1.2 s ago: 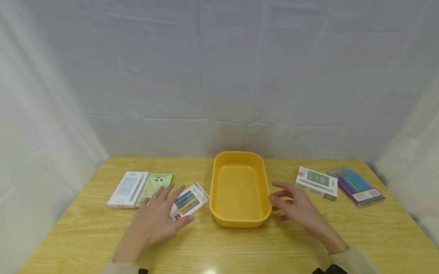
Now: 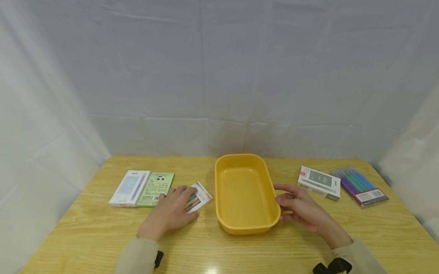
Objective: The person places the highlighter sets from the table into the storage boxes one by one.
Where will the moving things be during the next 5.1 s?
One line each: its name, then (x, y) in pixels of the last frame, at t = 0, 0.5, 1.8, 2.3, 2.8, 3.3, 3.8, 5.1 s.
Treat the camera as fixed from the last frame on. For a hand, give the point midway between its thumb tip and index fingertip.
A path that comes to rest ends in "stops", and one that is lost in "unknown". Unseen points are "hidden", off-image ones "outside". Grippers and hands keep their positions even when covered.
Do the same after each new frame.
white highlighter pack with multicolor window: (191, 201) (194, 199) (207, 186) (221, 190) (233, 190) (242, 193) (243, 197) (243, 206)
left hand: (193, 198) (195, 198) (208, 188) (222, 193) (234, 194) (242, 197) (244, 201) (247, 208)

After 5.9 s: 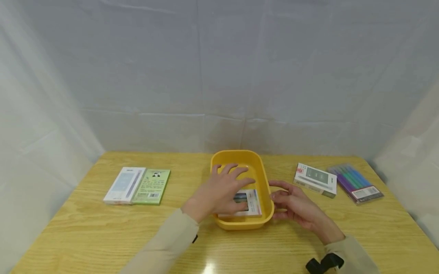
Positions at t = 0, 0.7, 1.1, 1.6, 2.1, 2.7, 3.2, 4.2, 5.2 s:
green highlighter box with panda: (152, 186) (152, 186) (152, 186) (152, 186) (152, 186) (152, 186) (152, 186) (162, 188) (167, 182)
left hand: (245, 191) (234, 180) (221, 178) (207, 176) (191, 174) (174, 174) (169, 180) (175, 185) (175, 181)

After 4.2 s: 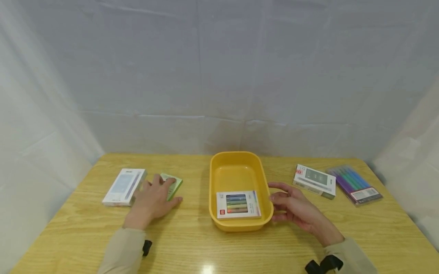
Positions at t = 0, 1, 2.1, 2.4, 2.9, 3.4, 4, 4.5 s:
green highlighter box with panda: (161, 190) (166, 184) (187, 168) (192, 166) (205, 166) (218, 166) (230, 167) (235, 172)
left hand: (175, 186) (174, 183) (192, 169) (196, 168) (208, 170) (221, 173) (235, 174) (240, 178)

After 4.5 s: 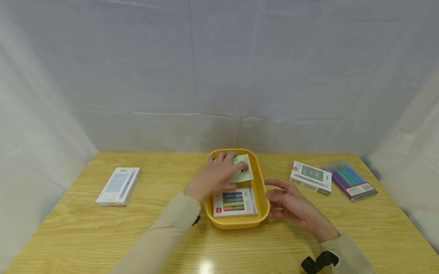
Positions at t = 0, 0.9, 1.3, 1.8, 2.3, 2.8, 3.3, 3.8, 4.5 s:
green highlighter box with panda: (232, 170) (231, 174) (231, 178) stops
left hand: (236, 176) (234, 178) (234, 183) (235, 183) (235, 178) (233, 174) (225, 171) (215, 170) (198, 170)

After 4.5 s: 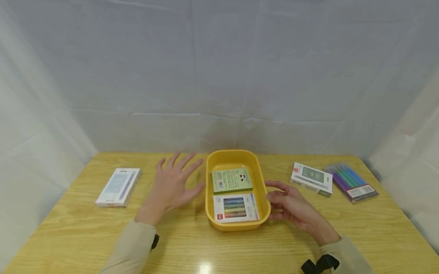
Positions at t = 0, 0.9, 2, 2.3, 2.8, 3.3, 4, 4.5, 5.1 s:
white highlighter box with pale blue panel: (119, 186) (119, 186) (119, 186) (121, 186) (121, 186) (121, 186) (125, 181) (140, 171) (155, 167)
left hand: (199, 171) (169, 169) (137, 176) (135, 175) (134, 175) (134, 175) (137, 171) (151, 166) (165, 164)

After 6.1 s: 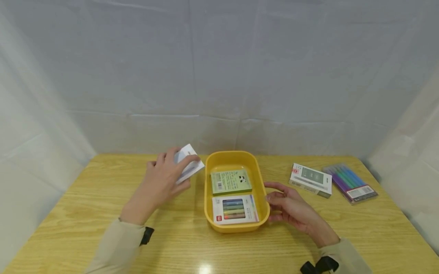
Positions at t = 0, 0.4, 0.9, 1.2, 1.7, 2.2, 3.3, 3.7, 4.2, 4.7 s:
white highlighter box with pale blue panel: (180, 167) (191, 168) (204, 171) (213, 173) (226, 180) (234, 189) (235, 203) stops
left hand: (190, 167) (201, 171) (213, 175) (222, 178) (232, 186) (241, 194) (243, 208) (243, 208) (220, 177) (199, 175)

